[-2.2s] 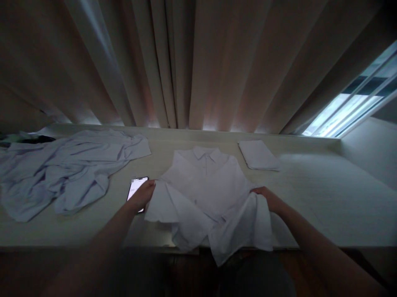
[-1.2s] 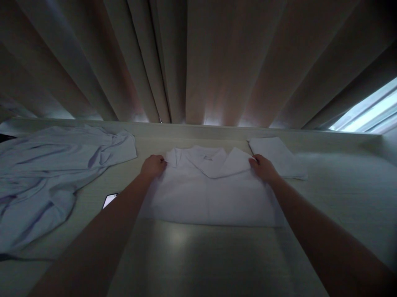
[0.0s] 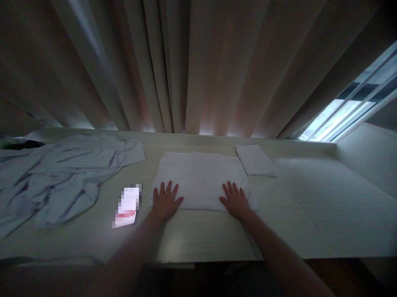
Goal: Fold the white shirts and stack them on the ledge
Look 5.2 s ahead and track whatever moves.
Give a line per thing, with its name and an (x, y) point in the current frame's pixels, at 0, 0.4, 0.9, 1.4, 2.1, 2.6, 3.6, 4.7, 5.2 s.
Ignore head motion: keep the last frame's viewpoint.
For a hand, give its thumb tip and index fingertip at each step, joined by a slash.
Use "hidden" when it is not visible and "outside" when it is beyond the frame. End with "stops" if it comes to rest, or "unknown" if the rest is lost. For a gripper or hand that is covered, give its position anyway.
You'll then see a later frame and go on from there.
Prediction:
white collared shirt: (201, 181) (202, 194) (204, 191) (204, 189) (206, 199) (204, 200) (201, 203) (172, 202) (173, 204)
left hand: (183, 198)/(178, 185) (183, 210)/(177, 197) (194, 211)/(189, 195) (201, 213)/(200, 198) (180, 223)/(174, 206) unknown
right hand: (221, 198)/(224, 185) (225, 207)/(227, 194) unknown

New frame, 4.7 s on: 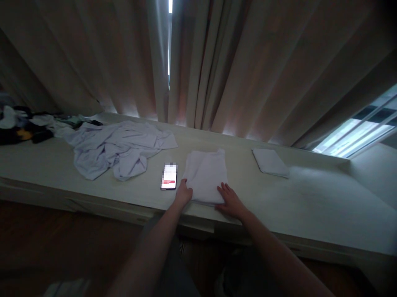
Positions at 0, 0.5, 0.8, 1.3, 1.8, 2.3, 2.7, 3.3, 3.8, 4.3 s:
white collared shirt: (205, 176) (207, 177) (208, 178) (212, 183) (213, 183) (213, 182) (213, 181) (213, 182) (213, 182) (218, 187)
left hand: (189, 190)/(186, 180) (188, 190)/(185, 182) (190, 194)/(191, 181) (198, 200)/(201, 197) (199, 199)/(193, 190) (195, 195)/(195, 185) (195, 190)/(194, 183) (195, 199)/(195, 188) (192, 197)/(194, 194) (199, 200)/(200, 197)
right hand: (219, 206)/(219, 188) (231, 207)/(224, 191) (232, 206)/(223, 195) (239, 210)/(230, 200) (232, 211)/(224, 200) (232, 210)/(224, 199) (235, 212)/(229, 196) (237, 212)/(229, 198) (237, 214)/(229, 199) (241, 216)/(234, 207)

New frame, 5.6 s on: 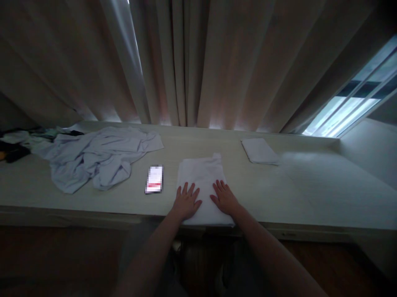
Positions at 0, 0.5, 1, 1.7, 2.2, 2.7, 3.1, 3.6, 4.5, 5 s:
white collared shirt: (203, 190) (204, 194) (205, 193) (206, 186) (208, 186) (211, 186) (213, 186) (212, 186) (210, 190) (210, 193)
left hand: (201, 202)/(200, 190) (168, 203)/(183, 193) (180, 210)/(188, 203) (189, 183)/(186, 179) (191, 179)/(190, 178) (192, 177)/(190, 175) (210, 185)/(211, 174) (212, 188)/(210, 177) unknown
right hand: (212, 197)/(214, 185) (236, 207)/(224, 196) (233, 210)/(222, 203) (224, 186)/(226, 184) (228, 184)/(231, 187) (233, 185)/(233, 190) (219, 187)/(219, 174) (216, 189)/(220, 177) unknown

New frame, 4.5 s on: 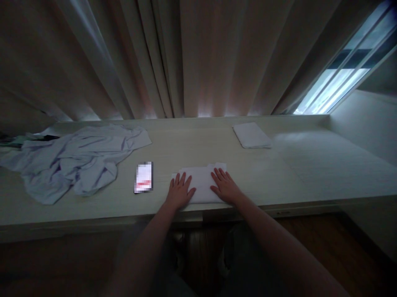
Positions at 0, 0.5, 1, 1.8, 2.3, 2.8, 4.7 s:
white collared shirt: (202, 182) (201, 184) (203, 184) (230, 124) (249, 131) (252, 134) (252, 134)

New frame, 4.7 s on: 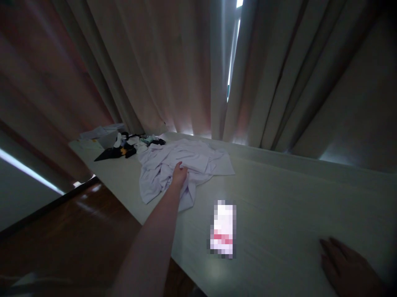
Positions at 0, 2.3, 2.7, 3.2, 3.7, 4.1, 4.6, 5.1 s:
white collared shirt: (172, 177) outside outside outside hidden hidden hidden hidden
left hand: (187, 168)/(183, 163) outside outside (306, 288)/(302, 273) outside unknown
right hand: (324, 260)/(319, 242) outside outside (371, 283)/(354, 275) unknown

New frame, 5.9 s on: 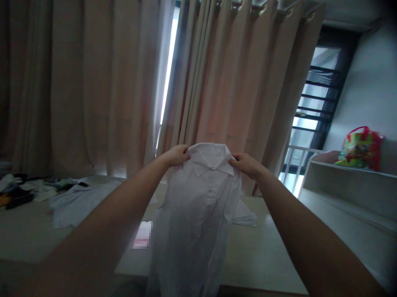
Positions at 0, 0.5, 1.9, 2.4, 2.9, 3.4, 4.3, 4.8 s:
white collared shirt: (196, 219) (197, 216) (203, 226) (198, 219) (214, 239) (212, 234) (194, 219) (199, 218)
left hand: (191, 160)/(194, 156) (185, 148)/(185, 150) (179, 163)/(180, 164) (171, 155)/(173, 158) (198, 181)/(195, 186) unknown
right hand: (228, 162)/(225, 163) (228, 152)/(229, 157) (233, 168)/(235, 172) (239, 162)/(237, 166) (228, 168)/(226, 173) (225, 163)/(224, 168) (232, 163)/(233, 168) (234, 164)/(236, 169)

